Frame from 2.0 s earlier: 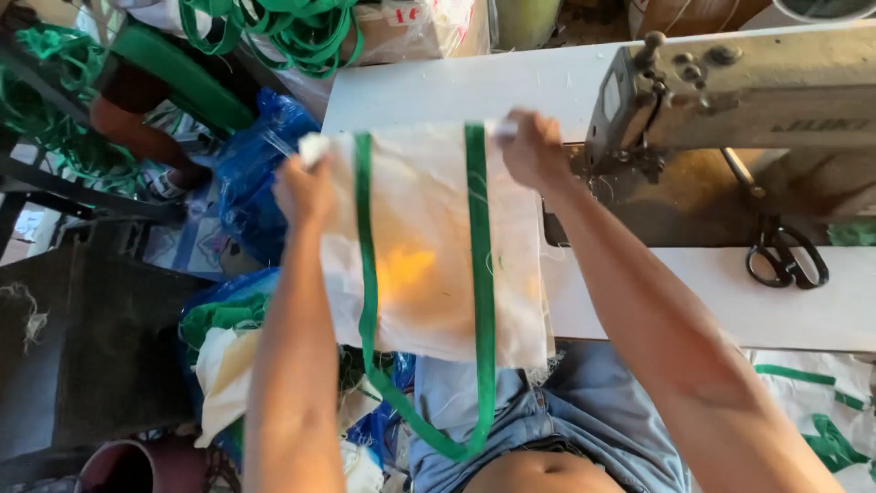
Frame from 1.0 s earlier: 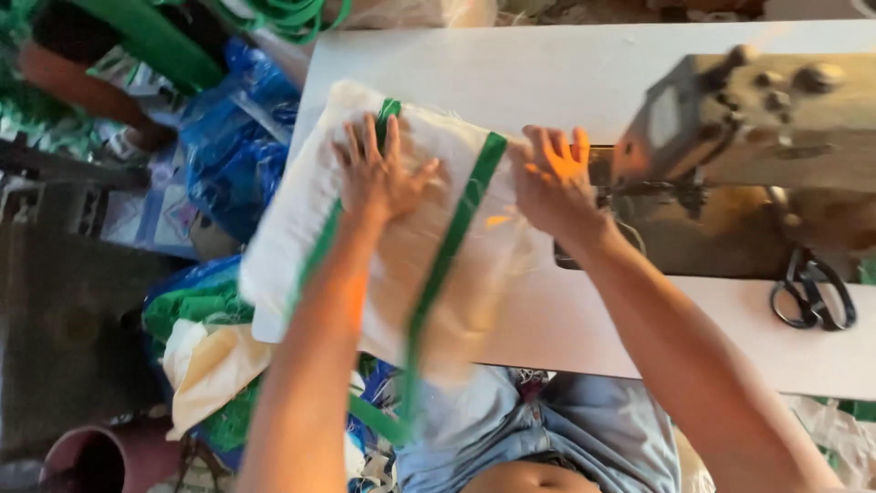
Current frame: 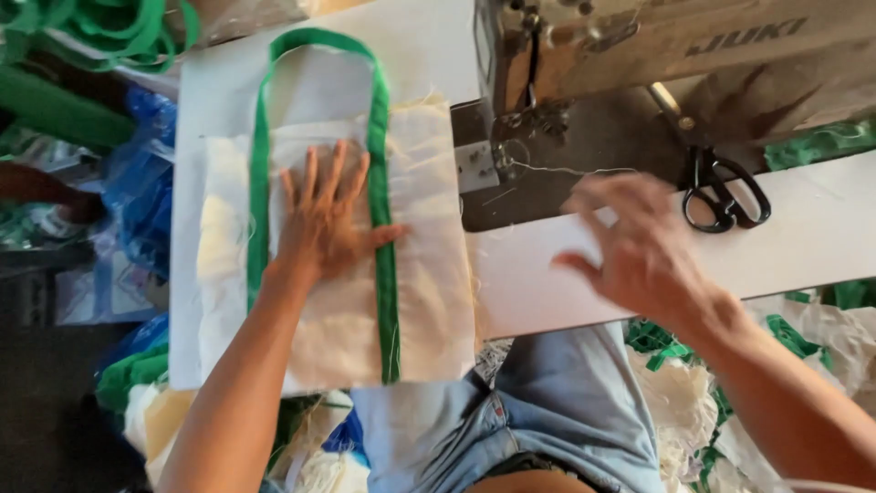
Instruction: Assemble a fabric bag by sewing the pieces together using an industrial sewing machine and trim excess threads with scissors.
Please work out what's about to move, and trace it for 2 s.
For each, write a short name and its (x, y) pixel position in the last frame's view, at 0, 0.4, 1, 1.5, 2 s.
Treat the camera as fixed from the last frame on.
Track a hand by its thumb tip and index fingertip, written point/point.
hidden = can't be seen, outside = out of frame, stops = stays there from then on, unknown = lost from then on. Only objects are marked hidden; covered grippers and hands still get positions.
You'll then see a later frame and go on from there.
white fabric bag panel with green handle: (333, 253) (315, 238) (332, 275) (331, 268) (330, 262)
left hand: (401, 239)/(366, 155) (386, 216)/(347, 141) (403, 180)/(402, 162) (415, 125)/(407, 129) (400, 117)/(398, 123)
right hand: (552, 264)/(571, 206) (486, 296)/(451, 238) (478, 276)/(468, 219) (478, 265)/(462, 210) (489, 301)/(471, 254)

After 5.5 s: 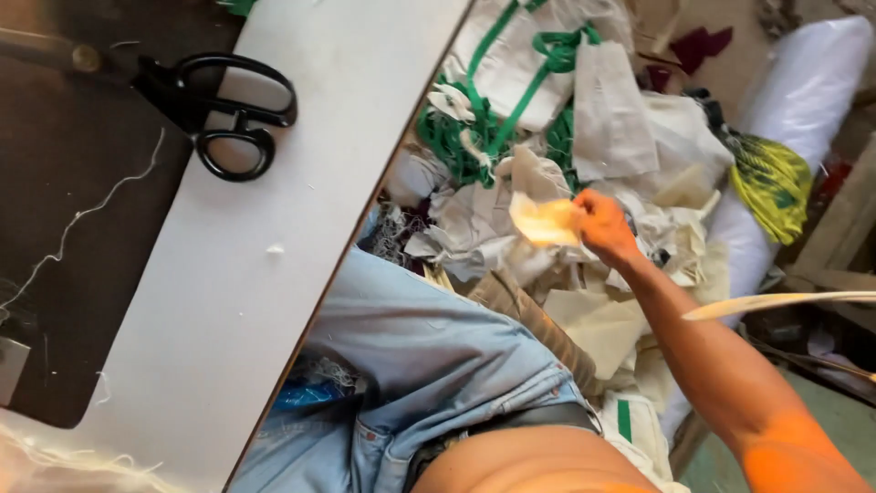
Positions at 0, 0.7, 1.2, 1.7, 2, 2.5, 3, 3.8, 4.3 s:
cream fabric strip: (545, 212) (518, 333) (411, 391) (333, 436) outside outside outside outside outside
right hand: (578, 223)/(579, 217) (650, 244)/(658, 258) (450, 383)/(402, 318) (327, 412)/(370, 385) outside outside outside outside outside

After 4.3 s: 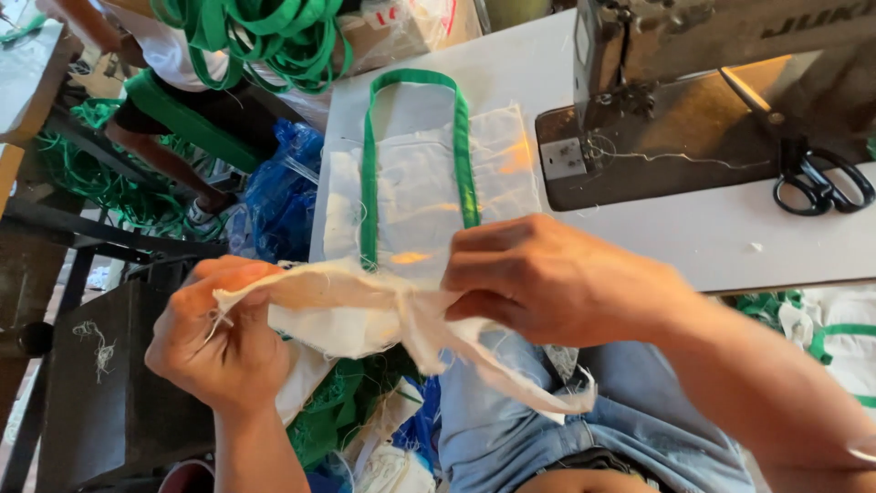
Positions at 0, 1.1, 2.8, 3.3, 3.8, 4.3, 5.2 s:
cream fabric strip: (390, 312) (504, 227) (517, 208) (506, 216) (501, 219) (506, 216) (498, 177)
left hand: (261, 282)/(260, 274) (603, 230)/(603, 202) (594, 193)/(598, 160) (590, 193)/(597, 163) (590, 197)/(596, 164) (589, 195)/(592, 184) (567, 192)/(584, 157)
right hand: (441, 316)/(466, 301) (619, 228)/(586, 202) (651, 161)/(669, 165) outside outside (618, 260)/(607, 195) (617, 200)/(599, 157)

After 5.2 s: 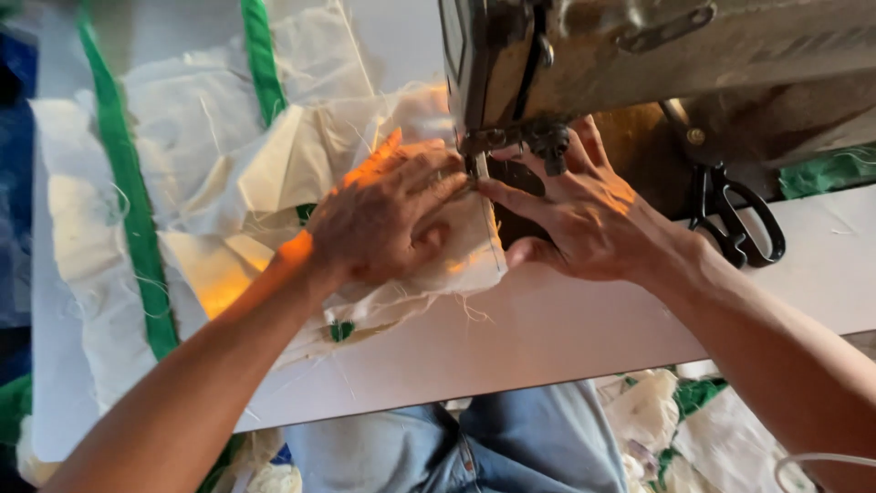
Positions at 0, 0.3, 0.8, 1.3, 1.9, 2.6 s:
cream fabric strip: (335, 212) (340, 198) (348, 197) (344, 196) (338, 181) (335, 165)
left hand: (442, 227)/(463, 174) (461, 227)/(472, 192) (465, 227)/(476, 196) (465, 234)/(474, 195) (449, 211)/(465, 182) (478, 235)/(475, 212)
right hand: (508, 256)/(482, 182) (520, 304)/(489, 220) (512, 312)/(499, 230) (506, 313)/(504, 229) (504, 287)/(492, 209) (514, 316)/(486, 232)

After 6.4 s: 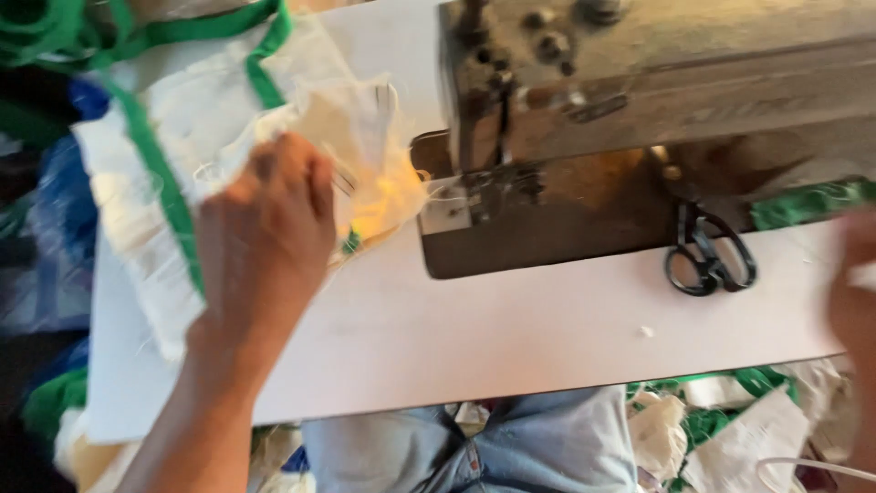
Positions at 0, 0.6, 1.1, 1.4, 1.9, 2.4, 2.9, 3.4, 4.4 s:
cream fabric strip: (342, 171) (308, 215) (287, 238) (264, 272) (213, 321) (271, 335) (233, 404) (243, 420) (319, 377)
black-handled scissors: (688, 212) (595, 456) outside outside outside outside outside outside hidden
left hand: (319, 152)/(303, 170) (303, 266)/(315, 251) (244, 312)/(239, 274) (155, 346)/(173, 317) (62, 395)/(52, 357) (213, 482)/(149, 427) outside outside (203, 429)/(184, 387)
right hand: (753, 250)/(763, 243) (657, 464)/(590, 379) outside/(460, 431) outside/(406, 454) (494, 461)/(453, 478) outside outside outside unknown

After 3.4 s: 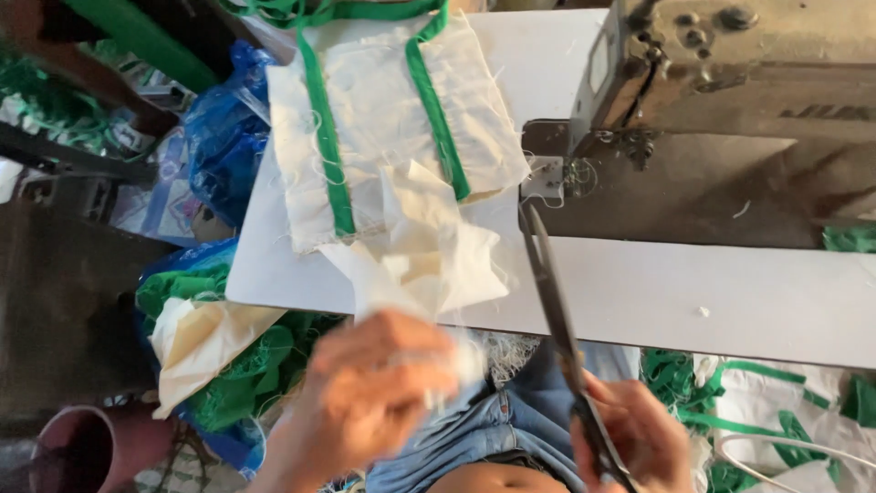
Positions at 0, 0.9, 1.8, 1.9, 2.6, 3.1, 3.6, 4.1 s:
cream fabric strip: (424, 253) (412, 296) (445, 304) (447, 307) (470, 336) (383, 272) (421, 296) (500, 282)
black-handled scissors: (578, 394) hidden (764, 242) stops
left hand: (430, 369)/(445, 391) (323, 307)/(319, 271) (439, 129)/(434, 127) (437, 153)/(432, 150) (456, 250)/(446, 249) (345, 161)/(324, 165) (400, 89)/(406, 87) (500, 129)/(498, 134)

